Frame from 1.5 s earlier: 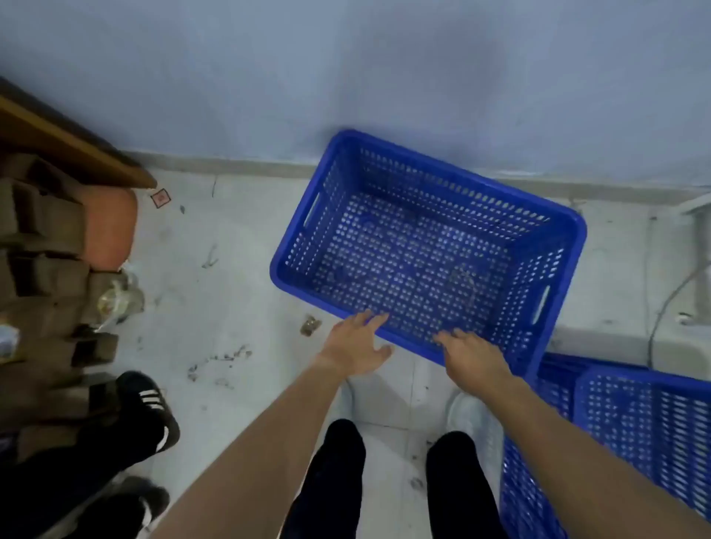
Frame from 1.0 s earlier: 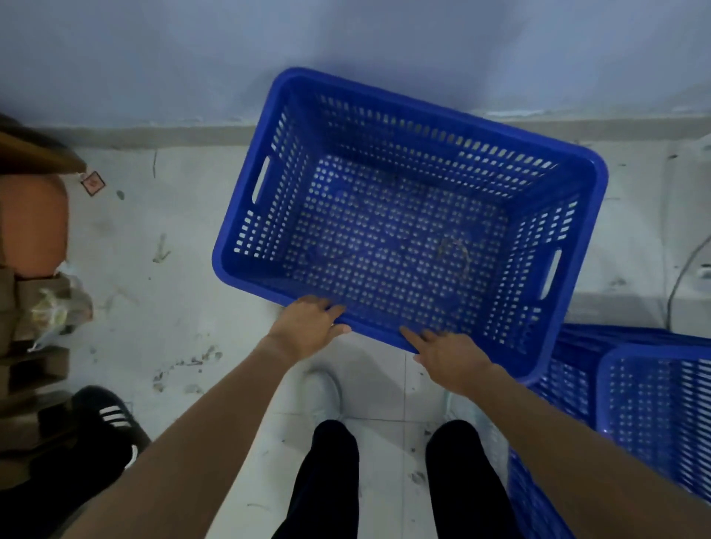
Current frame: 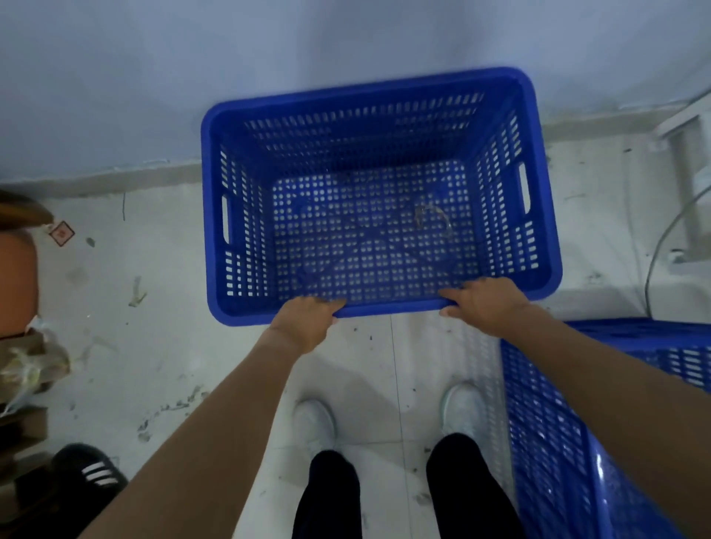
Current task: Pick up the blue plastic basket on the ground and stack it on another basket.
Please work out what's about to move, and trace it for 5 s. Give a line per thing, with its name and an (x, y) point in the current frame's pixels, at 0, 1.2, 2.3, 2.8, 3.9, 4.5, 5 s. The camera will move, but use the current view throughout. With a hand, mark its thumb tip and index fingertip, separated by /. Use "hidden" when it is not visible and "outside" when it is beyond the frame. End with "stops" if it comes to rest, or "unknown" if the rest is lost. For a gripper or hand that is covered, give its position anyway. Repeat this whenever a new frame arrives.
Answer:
blue plastic basket: (378, 206) (346, 200) stops
blue plastic basket: (605, 445) (605, 445) (590, 427) (578, 424) outside (500, 222) (397, 198)

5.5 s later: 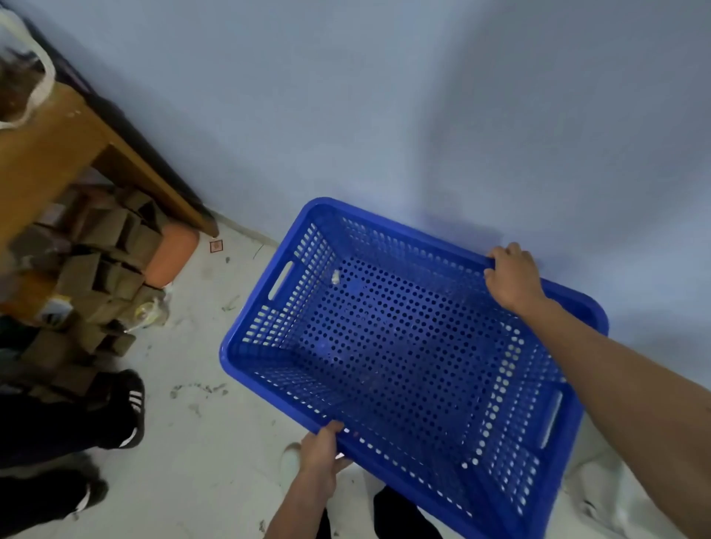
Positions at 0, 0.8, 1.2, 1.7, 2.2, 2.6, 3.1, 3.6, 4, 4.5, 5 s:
blue plastic basket: (413, 361) (407, 349) (403, 346) (401, 331) (402, 325) (403, 318) (407, 322) (407, 336) (410, 337) (402, 331) (399, 332)
left hand: (343, 428)/(342, 420) (353, 405)/(351, 400) (327, 387)/(323, 393) (298, 386)/(294, 365) (292, 394)/(296, 364) (289, 377)/(288, 364) (289, 378)/(292, 364) (298, 374)/(267, 312) (288, 378)/(258, 309) (292, 337)/(264, 288) (281, 278)/(278, 270)
right hand: (489, 268)/(494, 258) (483, 278)/(485, 256) (473, 302)/(467, 281) (417, 382)/(423, 368) (428, 461)/(437, 456) (471, 485)/(466, 474) (468, 492)/(470, 471) (420, 468)/(485, 441) (425, 463)/(475, 448) (486, 434)/(533, 421) (539, 411)/(558, 379)

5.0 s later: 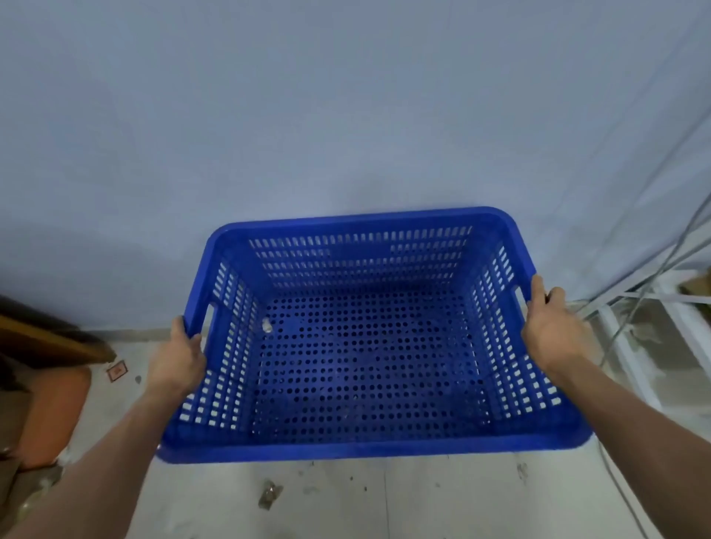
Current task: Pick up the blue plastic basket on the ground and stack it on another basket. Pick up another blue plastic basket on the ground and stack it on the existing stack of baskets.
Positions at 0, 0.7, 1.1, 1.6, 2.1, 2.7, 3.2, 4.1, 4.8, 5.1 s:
left hand: (197, 337)/(189, 330) (218, 382)/(177, 341) (271, 434)/(251, 389) outside/(428, 536) unknown
right hand: (545, 324)/(541, 282) (540, 370)/(563, 312) (540, 440)/(577, 394) outside unknown

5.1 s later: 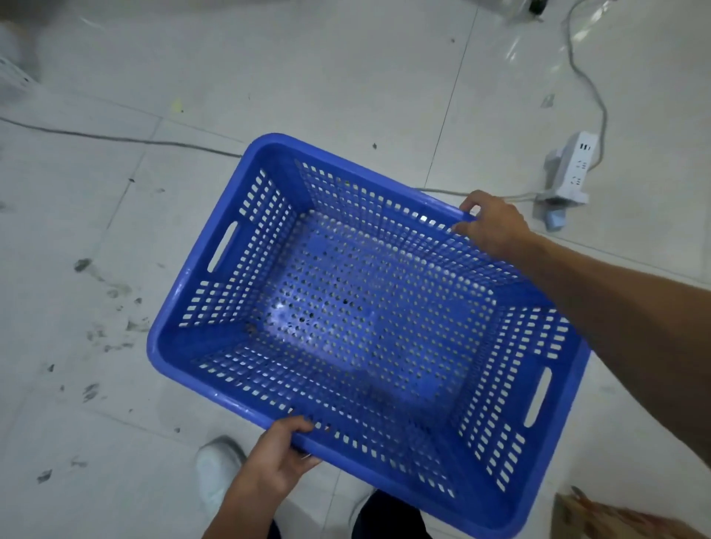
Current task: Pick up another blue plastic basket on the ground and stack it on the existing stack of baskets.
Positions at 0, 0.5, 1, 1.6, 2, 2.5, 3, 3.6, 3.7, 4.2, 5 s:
lighter blue plastic basket: (369, 331) (324, 346) hidden hidden hidden hidden hidden hidden hidden hidden hidden
left hand: (315, 433)/(317, 410) outside/(210, 480) unknown
right hand: (451, 225)/(464, 215) (408, 120)/(423, 107) unknown

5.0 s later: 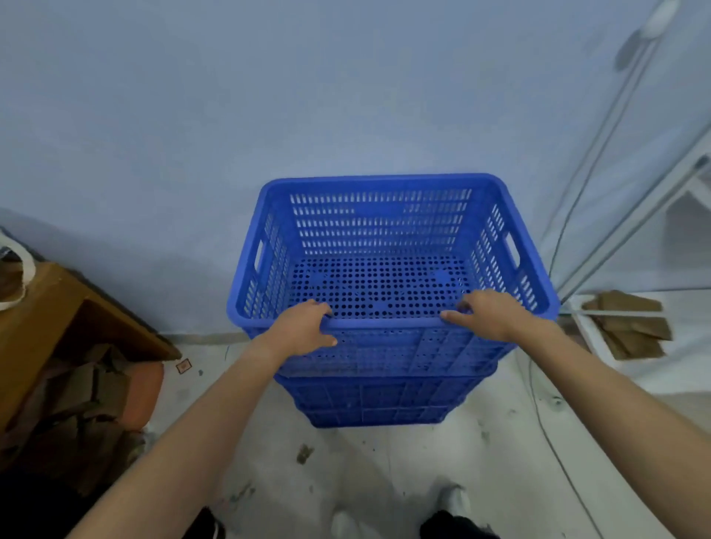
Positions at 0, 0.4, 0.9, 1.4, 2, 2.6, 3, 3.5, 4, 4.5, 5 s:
left hand: (334, 339)/(328, 319) (304, 335)/(301, 321) (303, 330)/(302, 323) (306, 327)/(306, 317) (307, 327)/(302, 324) (301, 327)/(293, 323) (318, 328)/(291, 315) (264, 311)/(240, 280) (267, 305)/(245, 271) (263, 254)/(260, 233) (258, 258)/(250, 230)
right hand: (441, 313)/(463, 319) (478, 325)/(487, 321) (484, 321)/(492, 317) (487, 319)/(496, 317) (470, 324)/(487, 316) (470, 329)/(487, 318) (470, 324)/(486, 323) (516, 286)/(529, 261) (507, 288)/(521, 259) (505, 254)/(504, 217) (509, 251)/(510, 215)

